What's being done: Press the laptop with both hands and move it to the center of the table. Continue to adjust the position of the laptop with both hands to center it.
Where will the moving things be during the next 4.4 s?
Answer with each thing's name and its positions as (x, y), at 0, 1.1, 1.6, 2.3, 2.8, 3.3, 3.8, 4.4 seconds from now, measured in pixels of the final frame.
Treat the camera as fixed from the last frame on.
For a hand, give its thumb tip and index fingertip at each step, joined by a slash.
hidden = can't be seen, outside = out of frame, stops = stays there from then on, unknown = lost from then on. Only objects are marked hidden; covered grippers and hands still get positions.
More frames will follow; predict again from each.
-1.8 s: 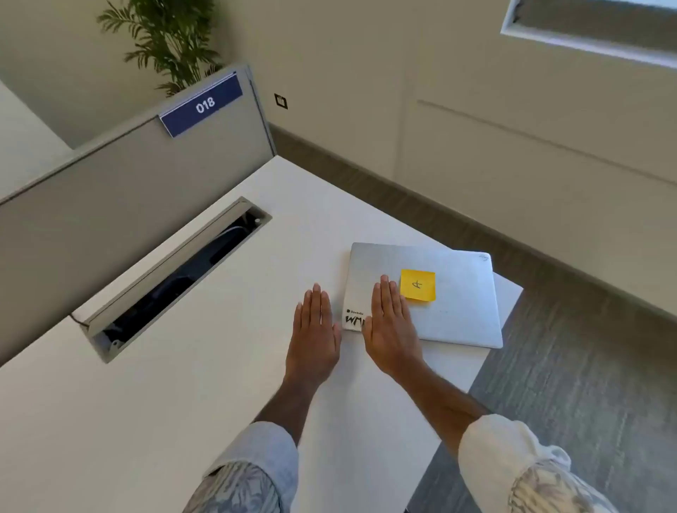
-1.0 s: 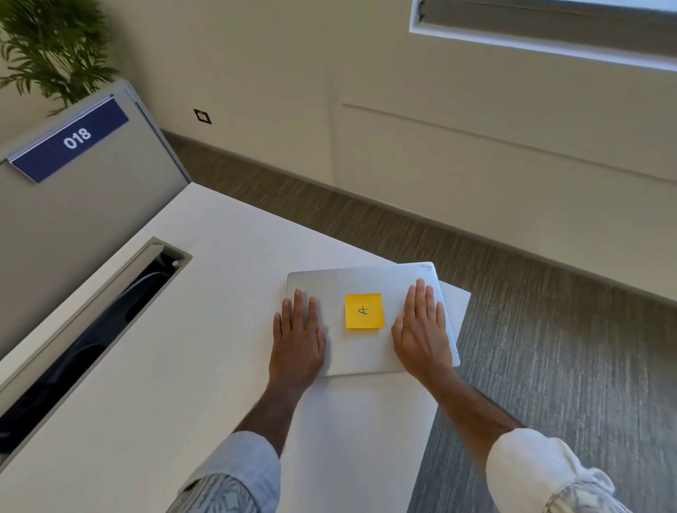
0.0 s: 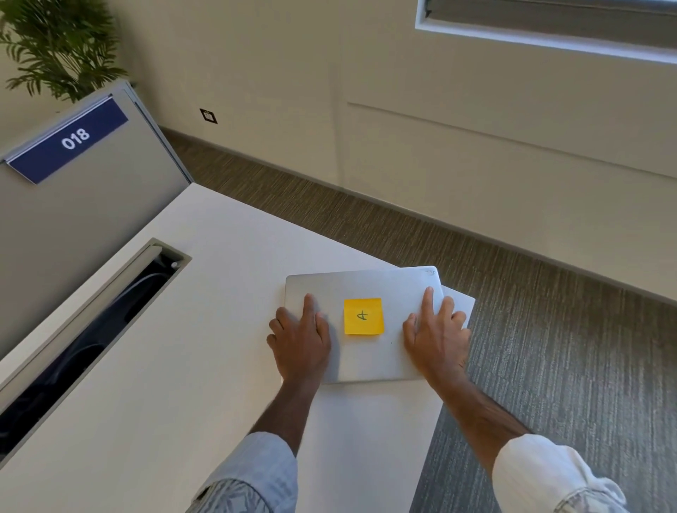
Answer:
silver laptop with yellow sticky note: (365, 324) (360, 340) (320, 374) (233, 450) outside outside outside outside
left hand: (316, 319)/(307, 307) (299, 322)/(290, 307) (248, 364)/(242, 348) (132, 463)/(127, 437) outside outside outside outside
right hand: (415, 322)/(435, 300) (408, 336)/(432, 312) (374, 360)/(396, 331) (291, 422)/(315, 383) (209, 496)/(237, 444) outside/(167, 501) outside outside

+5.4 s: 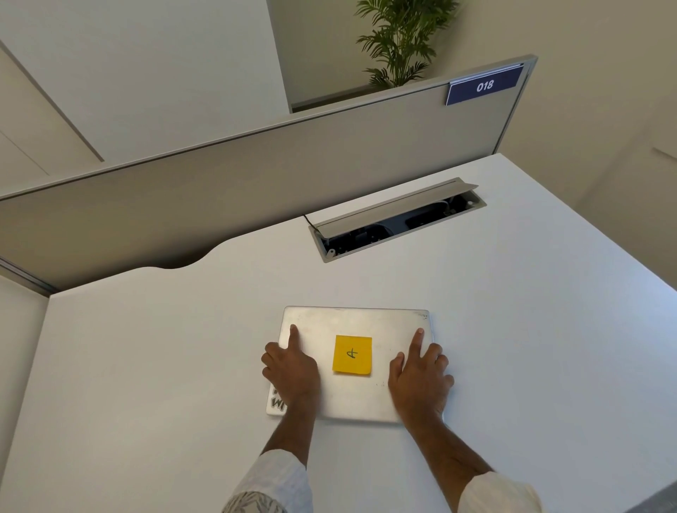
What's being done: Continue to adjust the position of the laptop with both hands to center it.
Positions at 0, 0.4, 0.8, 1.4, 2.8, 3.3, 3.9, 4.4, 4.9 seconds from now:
silver laptop with yellow sticky note: (354, 363) (354, 363) (353, 362) (354, 362) (337, 366) (335, 366) (331, 365) stops
left hand: (292, 361)/(292, 333) (318, 345)/(291, 336) (322, 341)/(293, 331) (325, 338)/(289, 323) (296, 357)/(251, 348) (286, 368)/(245, 359) stops
right hand: (401, 361)/(424, 342) (400, 359)/(424, 339) (399, 356)/(424, 337) (400, 355)/(424, 335) (379, 336)/(395, 308) (374, 333)/(386, 306) (371, 339)/(383, 316) stops

